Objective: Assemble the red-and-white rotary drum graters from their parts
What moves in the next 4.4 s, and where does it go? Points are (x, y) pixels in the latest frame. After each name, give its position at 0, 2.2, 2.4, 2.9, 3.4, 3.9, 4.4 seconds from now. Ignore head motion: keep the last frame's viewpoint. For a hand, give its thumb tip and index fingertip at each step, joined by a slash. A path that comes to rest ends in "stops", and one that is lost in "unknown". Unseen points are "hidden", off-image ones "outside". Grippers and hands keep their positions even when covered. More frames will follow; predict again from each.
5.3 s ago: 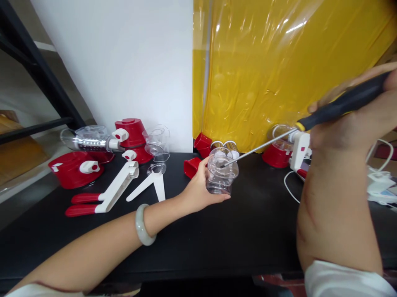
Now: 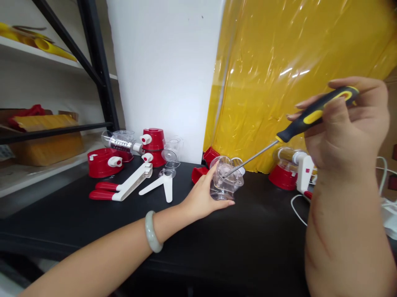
black and yellow screwdriver: (285, 135) (275, 127) (242, 114) (233, 112) (232, 112) (236, 114) (267, 105)
clear plastic grater housing: (226, 180) (226, 180) (224, 182) (222, 182) (221, 183) (221, 184) (220, 172)
left hand: (233, 205)/(218, 162) (234, 207)/(219, 163) (232, 205)/(217, 163) (229, 205)/(217, 165) (228, 205)/(216, 164) (229, 204)/(216, 163) (225, 198)/(215, 155)
right hand: (332, 107)/(341, 88) (300, 95)/(332, 51) (243, 84)/(255, 60) (232, 82)/(238, 67) (229, 88)/(234, 69) (227, 91)/(240, 72) (273, 65)/(296, 54)

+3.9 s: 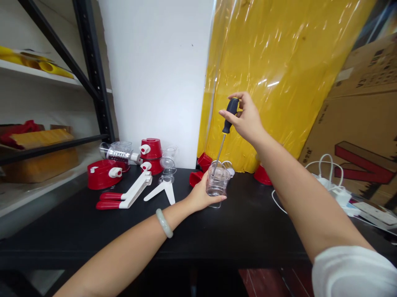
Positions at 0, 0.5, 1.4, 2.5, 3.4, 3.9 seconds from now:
black and yellow screwdriver: (226, 129) (248, 125) (252, 170) (251, 172) (244, 176) (241, 176)
clear plastic grater housing: (218, 183) (216, 174) (201, 175) (199, 176) (195, 174) (194, 173)
left hand: (226, 199)/(212, 166) (222, 194)/(211, 160) (200, 191)/(199, 166) (197, 191)/(199, 166) (192, 186)/(196, 164) (190, 186)/(195, 164)
right hand: (220, 113)/(228, 99) (249, 101)/(262, 94) (267, 165)/(267, 165) (265, 165)/(268, 167) (261, 166)/(254, 169) (261, 167)/(254, 170)

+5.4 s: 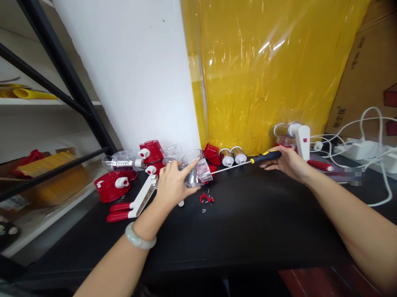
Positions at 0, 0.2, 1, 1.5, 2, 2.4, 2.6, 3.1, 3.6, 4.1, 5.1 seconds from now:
right hand: (275, 146)/(269, 154) (270, 151)/(269, 155) (271, 150)/(272, 158) (269, 164)/(267, 155) (274, 146)/(271, 160) (273, 147)/(268, 158) (269, 154)/(266, 151) (267, 150)/(267, 158) (269, 153)/(267, 156) (271, 148)/(273, 159) (268, 150)/(273, 160)

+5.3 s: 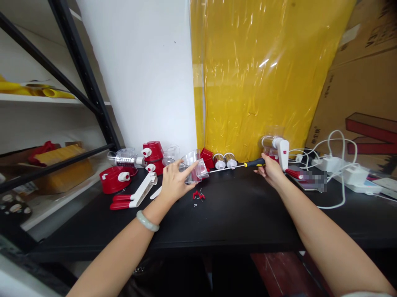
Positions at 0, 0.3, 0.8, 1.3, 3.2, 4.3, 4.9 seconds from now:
black and yellow screwdriver: (246, 164) (248, 163) (248, 164) (246, 165) (251, 169) (239, 182) (239, 182)
clear plastic grater housing: (195, 167) (195, 169) (196, 171) (197, 172) hidden (183, 167) (184, 167)
right hand: (260, 153)/(262, 163) (265, 150)/(263, 160) (265, 151)/(263, 160) (262, 152)/(260, 159) (266, 158)/(265, 162) (250, 171)/(251, 172) (278, 160)/(289, 152)

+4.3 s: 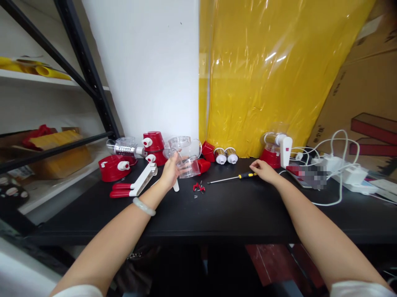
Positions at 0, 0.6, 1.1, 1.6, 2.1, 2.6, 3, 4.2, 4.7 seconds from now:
clear plastic grater housing: (184, 158) (185, 159) (185, 158) (185, 159) (185, 158) (185, 159) (184, 158) (242, 150) (244, 153)
assembled red-and-white rotary grater: (275, 149) (275, 148) (274, 148) (270, 148) (265, 146) (265, 149) (264, 148) (264, 153) (264, 153)
left hand: (176, 151)/(181, 150) (179, 151)/(182, 150) (179, 151)/(182, 150) (179, 151)/(181, 151) (179, 152)/(181, 151) (179, 152)/(181, 151) (179, 152)/(180, 151) (180, 175)/(182, 168) (160, 169)/(161, 164)
right hand: (250, 166)/(251, 167) (279, 156)/(291, 149) (276, 164)/(289, 153) (273, 163)/(279, 159) (269, 162)/(275, 156) (271, 164)/(277, 158) (269, 160)/(278, 153) (231, 142)/(240, 130) (232, 150)/(242, 138)

